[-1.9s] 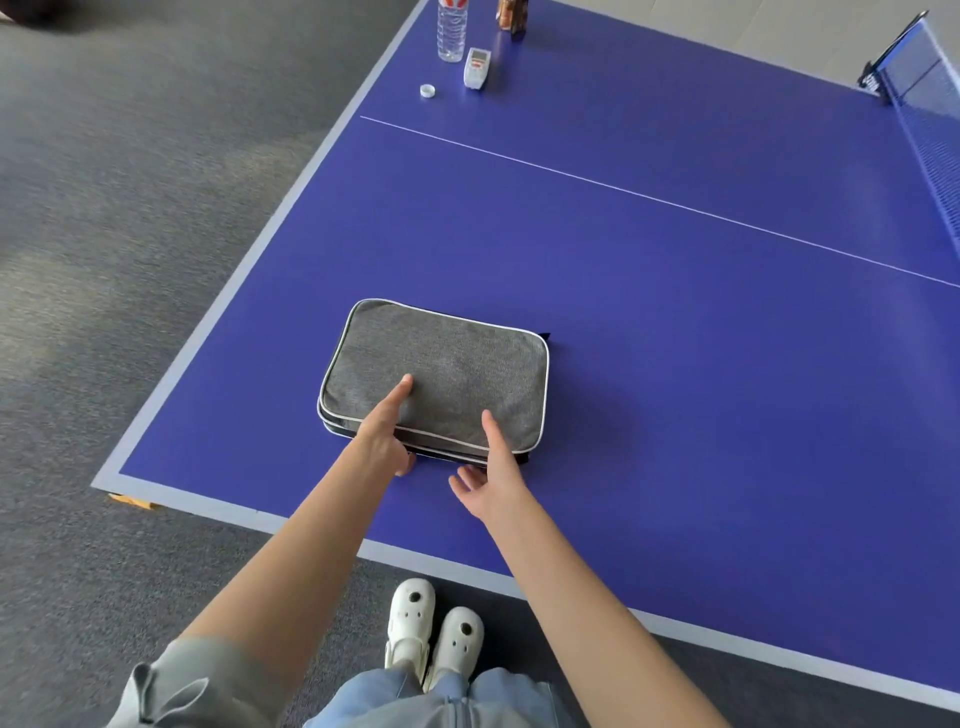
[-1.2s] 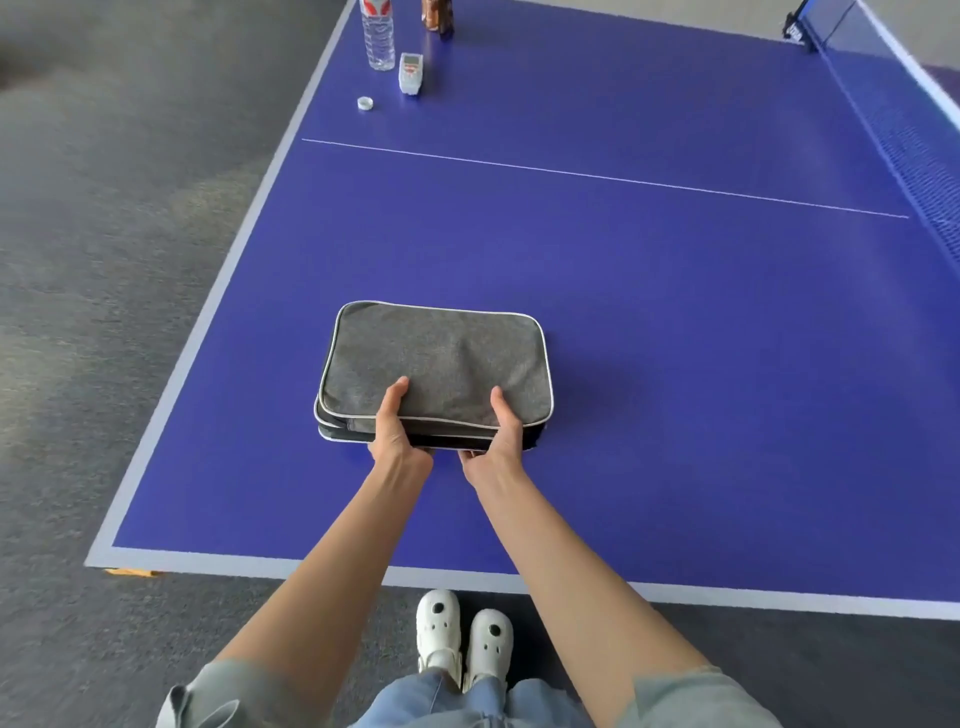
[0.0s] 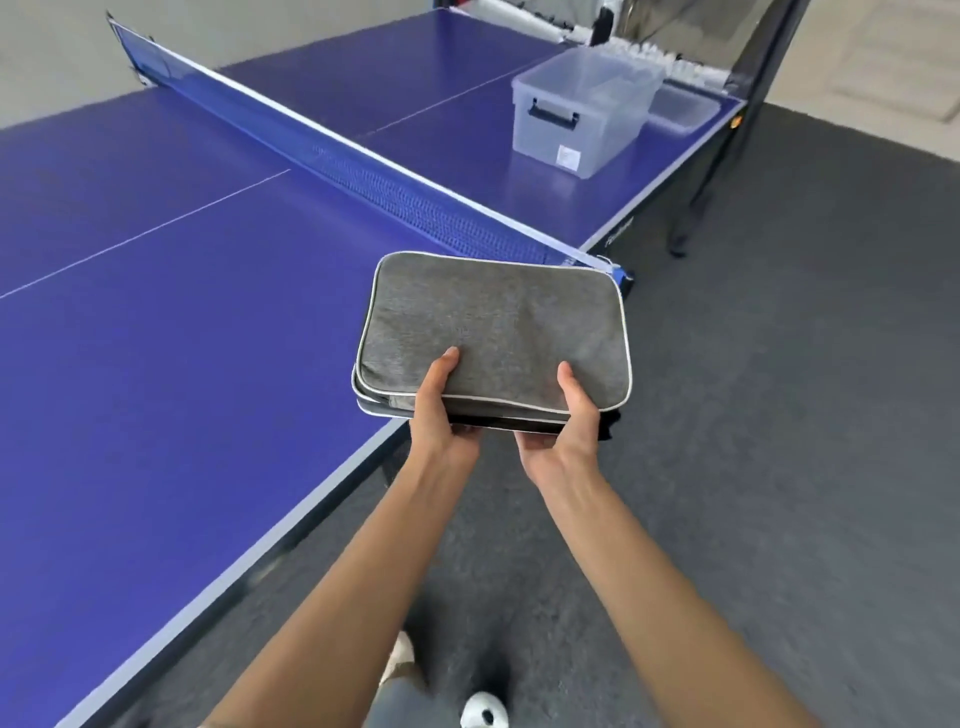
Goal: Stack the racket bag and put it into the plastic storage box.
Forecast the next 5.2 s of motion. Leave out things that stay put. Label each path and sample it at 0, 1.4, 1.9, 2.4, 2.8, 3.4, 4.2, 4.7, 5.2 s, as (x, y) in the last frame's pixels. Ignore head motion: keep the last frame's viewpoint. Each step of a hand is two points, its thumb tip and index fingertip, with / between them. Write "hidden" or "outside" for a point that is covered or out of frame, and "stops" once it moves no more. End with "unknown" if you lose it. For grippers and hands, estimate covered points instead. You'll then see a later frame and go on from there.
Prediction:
stack of gray racket bags: (492, 338) (734, 84) (690, 37) (622, 43) (594, 58) (570, 92) (572, 104) (587, 115) (590, 109)
left hand: (470, 351)/(468, 357) (732, 86)/(721, 100) (686, 43)/(680, 56) (622, 45)/(621, 55) (601, 56)/(603, 60) (583, 95)/(579, 92) (584, 108)/(587, 114) (597, 119)/(594, 134) (613, 144)/(587, 108)
right hand: (549, 363)/(544, 365) (764, 95)/(749, 111) (714, 43)/(706, 60) (636, 40)/(629, 59) (603, 54)/(598, 73) (581, 97)/(580, 98) (588, 105)/(592, 118) (609, 116)/(615, 131) (622, 123)/(591, 97)

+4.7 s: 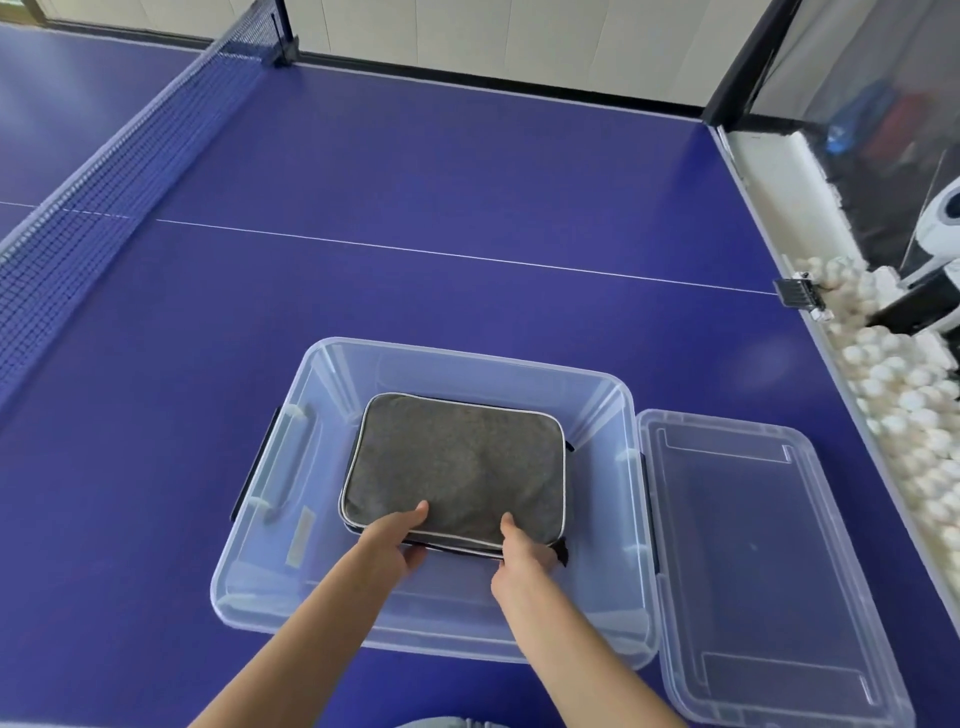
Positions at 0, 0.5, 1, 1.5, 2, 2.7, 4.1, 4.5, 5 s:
clear plastic box lid: (758, 558) (758, 558) (758, 558) (758, 558) (758, 558) (758, 558) (742, 562) (777, 527) (750, 433)
left hand: (435, 507)/(414, 519) (422, 573)/(461, 464) (473, 523)/(465, 456) (459, 486)/(454, 457) (597, 408)/(605, 392) (728, 544)/(719, 502) (668, 550)/(634, 523) (698, 500)/(670, 465) (680, 448)/(635, 426)
right hand: (499, 513)/(514, 541) (476, 561)/(476, 457) (466, 529)/(473, 447) (477, 475)/(476, 444) (658, 435)/(649, 415) (818, 548)/(805, 500) (822, 539)/(823, 527) (868, 497)/(872, 484) (805, 341)/(803, 322)

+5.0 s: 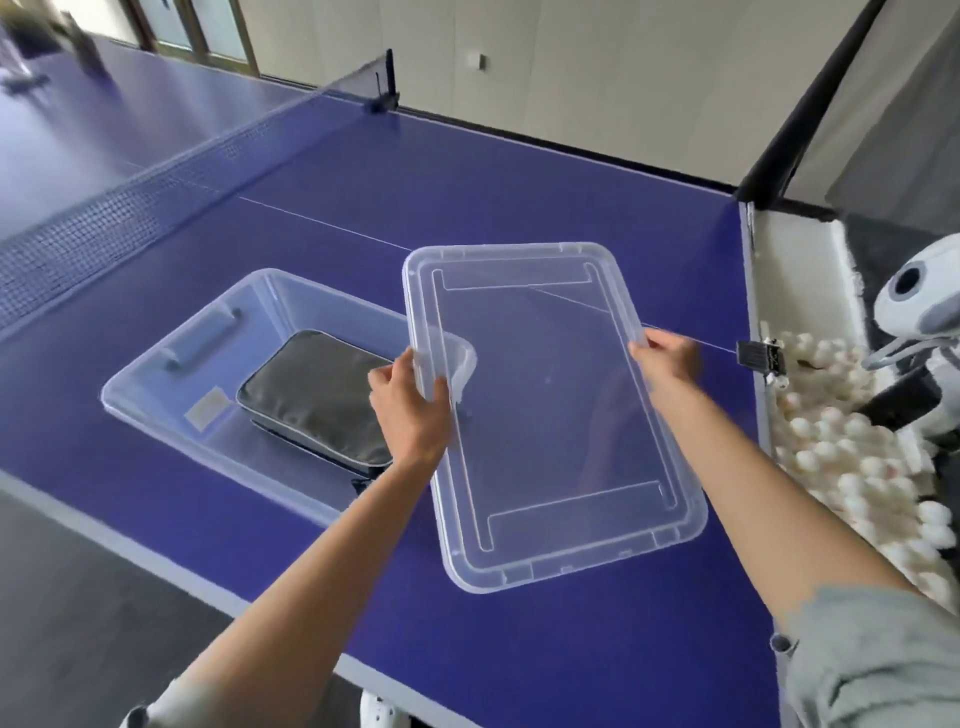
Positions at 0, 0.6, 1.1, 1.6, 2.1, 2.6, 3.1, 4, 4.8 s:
clear plastic box lid: (546, 402) (336, 386) (316, 396) (311, 399) (309, 396) (281, 376) (284, 376) stops
left hand: (442, 373)/(417, 351) (224, 403)/(180, 403) (210, 433)/(157, 440) (206, 453)/(187, 408) (186, 344)/(182, 324) (222, 319)/(209, 328) (205, 310)/(184, 322) (226, 324)/(196, 295) (332, 380)/(354, 343)
right hand: (631, 344)/(645, 331) (371, 293)/(379, 282) (341, 299)/(347, 293) (348, 301)/(335, 275) (235, 346)/(271, 315) (216, 335)/(269, 312) (220, 338)/(268, 310) (214, 333)/(270, 315) (408, 403)/(467, 434)

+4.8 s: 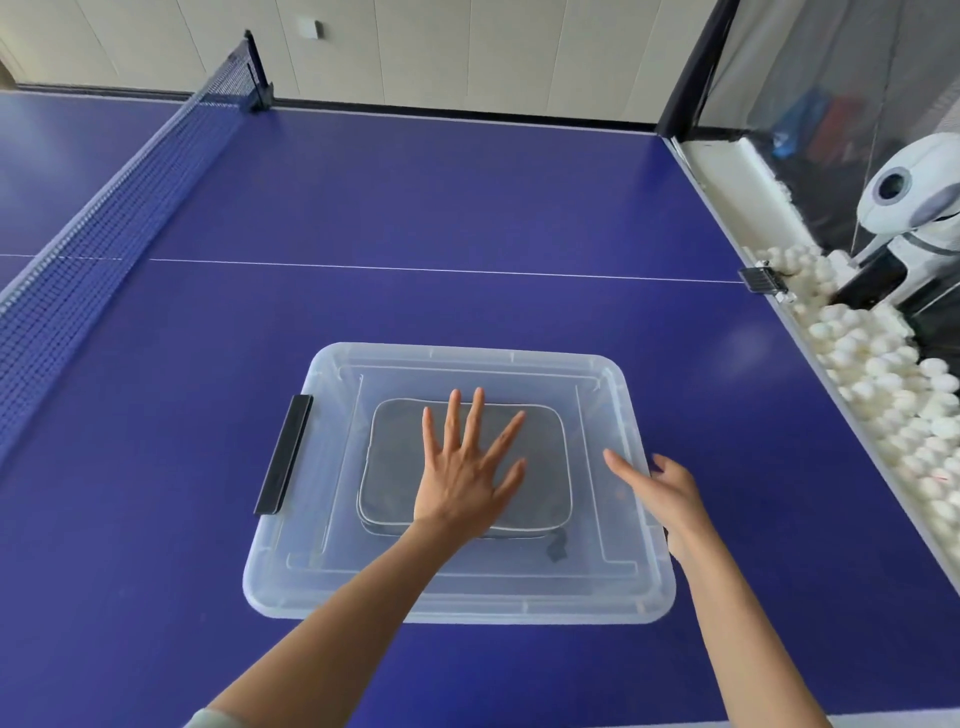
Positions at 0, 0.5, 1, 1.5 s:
left hand: (523, 457)/(517, 406) (526, 460)/(519, 405) (524, 459)/(517, 408) (448, 456)/(436, 402)
right hand: (602, 449)/(641, 454) (614, 446)/(630, 462) (630, 445)/(644, 457) (486, 447)/(495, 404)

